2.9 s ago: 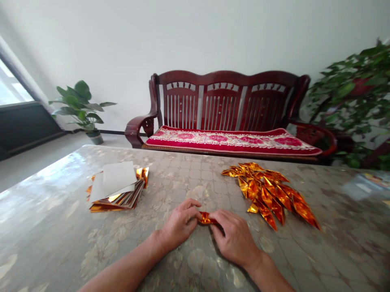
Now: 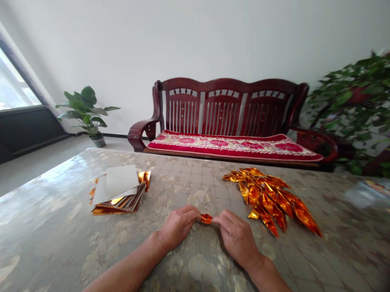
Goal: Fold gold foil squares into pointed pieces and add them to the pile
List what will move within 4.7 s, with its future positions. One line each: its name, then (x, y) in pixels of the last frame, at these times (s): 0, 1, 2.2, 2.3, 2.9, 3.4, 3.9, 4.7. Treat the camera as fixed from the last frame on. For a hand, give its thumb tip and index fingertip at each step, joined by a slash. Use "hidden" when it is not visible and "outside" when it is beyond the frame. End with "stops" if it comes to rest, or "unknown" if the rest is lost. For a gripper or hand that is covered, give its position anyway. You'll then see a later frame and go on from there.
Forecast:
left hand: (196, 218)/(204, 222) (197, 218)/(206, 218) (195, 216)/(200, 203) (195, 215)/(200, 202) (191, 216)/(199, 198) (197, 219)/(201, 206) (196, 214)/(200, 212) (198, 221)/(205, 225)
right hand: (221, 220)/(212, 223) (220, 223)/(209, 224) (223, 221)/(211, 210) (223, 221)/(212, 209) (224, 216)/(216, 204) (224, 214)/(215, 203) (221, 220)/(211, 207) (218, 225)/(210, 224)

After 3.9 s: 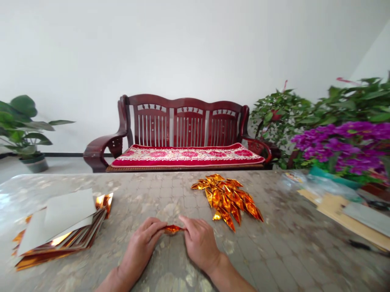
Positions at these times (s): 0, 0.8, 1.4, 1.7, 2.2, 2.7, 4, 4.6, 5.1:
folded gold foil piece: (172, 230) (174, 235) (173, 235) (173, 233) (172, 233) (174, 232) (177, 239) (176, 230) (174, 232)
left hand: (163, 229)/(168, 226) (166, 236)/(173, 238) (164, 235)/(172, 234) (163, 234)/(169, 233) (167, 234)/(172, 235) (172, 235)/(177, 234) (174, 240)/(179, 240) (167, 233)/(172, 234) (169, 234)/(173, 235)
right hand: (189, 229)/(179, 219) (186, 235)/(179, 236) (177, 239)/(178, 242) (177, 236)/(178, 239) (178, 235)/(176, 237) (178, 235)/(172, 234) (181, 231)/(178, 235) (185, 233)/(181, 229) (181, 234)/(179, 239)

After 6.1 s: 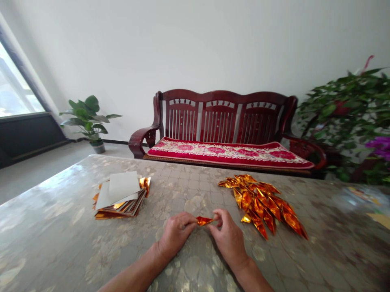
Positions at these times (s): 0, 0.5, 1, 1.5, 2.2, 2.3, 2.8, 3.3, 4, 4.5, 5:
folded gold foil piece: (204, 221) (202, 222) (201, 224) (202, 227) (202, 227) (201, 228) (201, 228) (198, 220) (200, 224) (200, 224) (200, 220)
left hand: (195, 223)/(199, 226) (195, 223)/(199, 226) (197, 225)/(201, 227) (199, 227)/(204, 230) (198, 228)/(200, 234) (198, 229)/(200, 235) (198, 229)/(199, 235) (191, 220)/(196, 224) (188, 227)/(198, 226) (193, 223)/(200, 226) (191, 222)/(199, 220)
right hand: (212, 222)/(213, 213) (211, 223)/(208, 226) (207, 227)/(201, 226) (207, 227)/(201, 230) (207, 228)/(201, 231) (207, 228)/(201, 232) (206, 227)/(200, 232) (210, 224)/(200, 224) (210, 226)/(201, 228) (210, 227)/(201, 230) (208, 224)/(200, 225)

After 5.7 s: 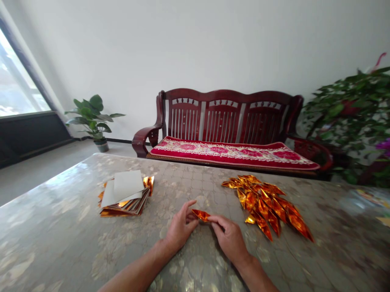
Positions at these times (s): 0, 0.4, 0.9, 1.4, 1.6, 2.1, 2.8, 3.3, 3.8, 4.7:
folded gold foil piece: (202, 215) (203, 219) (199, 218) (200, 218) (209, 210) (267, 203) (261, 207) (257, 210) hidden hidden
left hand: (197, 221)/(196, 203) (196, 221)/(197, 202) (193, 220)/(197, 202) (194, 220)/(193, 198) (195, 220)/(191, 197) (195, 219)/(194, 200) (195, 220)/(196, 203) (196, 220)/(197, 203) (194, 216)/(193, 200) (129, 179)/(130, 174)
right hand: (214, 222)/(206, 219) (215, 224)/(207, 212) (215, 225)/(208, 221) (217, 222)/(210, 223) (227, 214)/(221, 215) (273, 199)/(268, 198) (268, 203)/(264, 201) (264, 206)/(262, 204) (224, 212)/(221, 217) (208, 224)/(206, 229)

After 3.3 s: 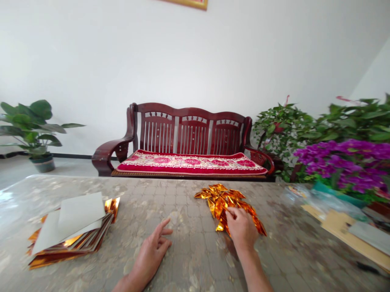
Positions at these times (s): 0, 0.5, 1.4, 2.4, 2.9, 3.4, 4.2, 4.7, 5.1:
left hand: (168, 240)/(169, 221) (166, 236)/(165, 218) (83, 206)/(86, 198) (80, 230)/(95, 213) (74, 234)/(88, 220) (69, 234)/(80, 229) (81, 228)/(86, 224) unknown
right hand: (230, 211)/(228, 210) (195, 225)/(193, 230) (181, 241)/(179, 247) (184, 237)/(181, 242) stops

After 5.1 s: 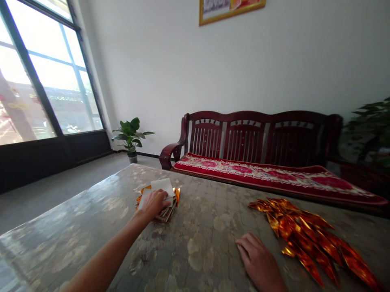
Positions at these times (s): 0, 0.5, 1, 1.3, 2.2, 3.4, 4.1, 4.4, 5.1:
white-backed gold foil square: (162, 188) (162, 189) (161, 189) (161, 189) (162, 190) (177, 197) (222, 231) (224, 231) (229, 236)
left hand: (169, 200)/(167, 198) (164, 197)/(162, 202) (164, 196)/(163, 200) (164, 197)/(165, 197) (164, 196)/(163, 197) (182, 207)/(179, 211) (224, 250)/(227, 250) (215, 239)/(217, 245) (215, 239)/(216, 245)

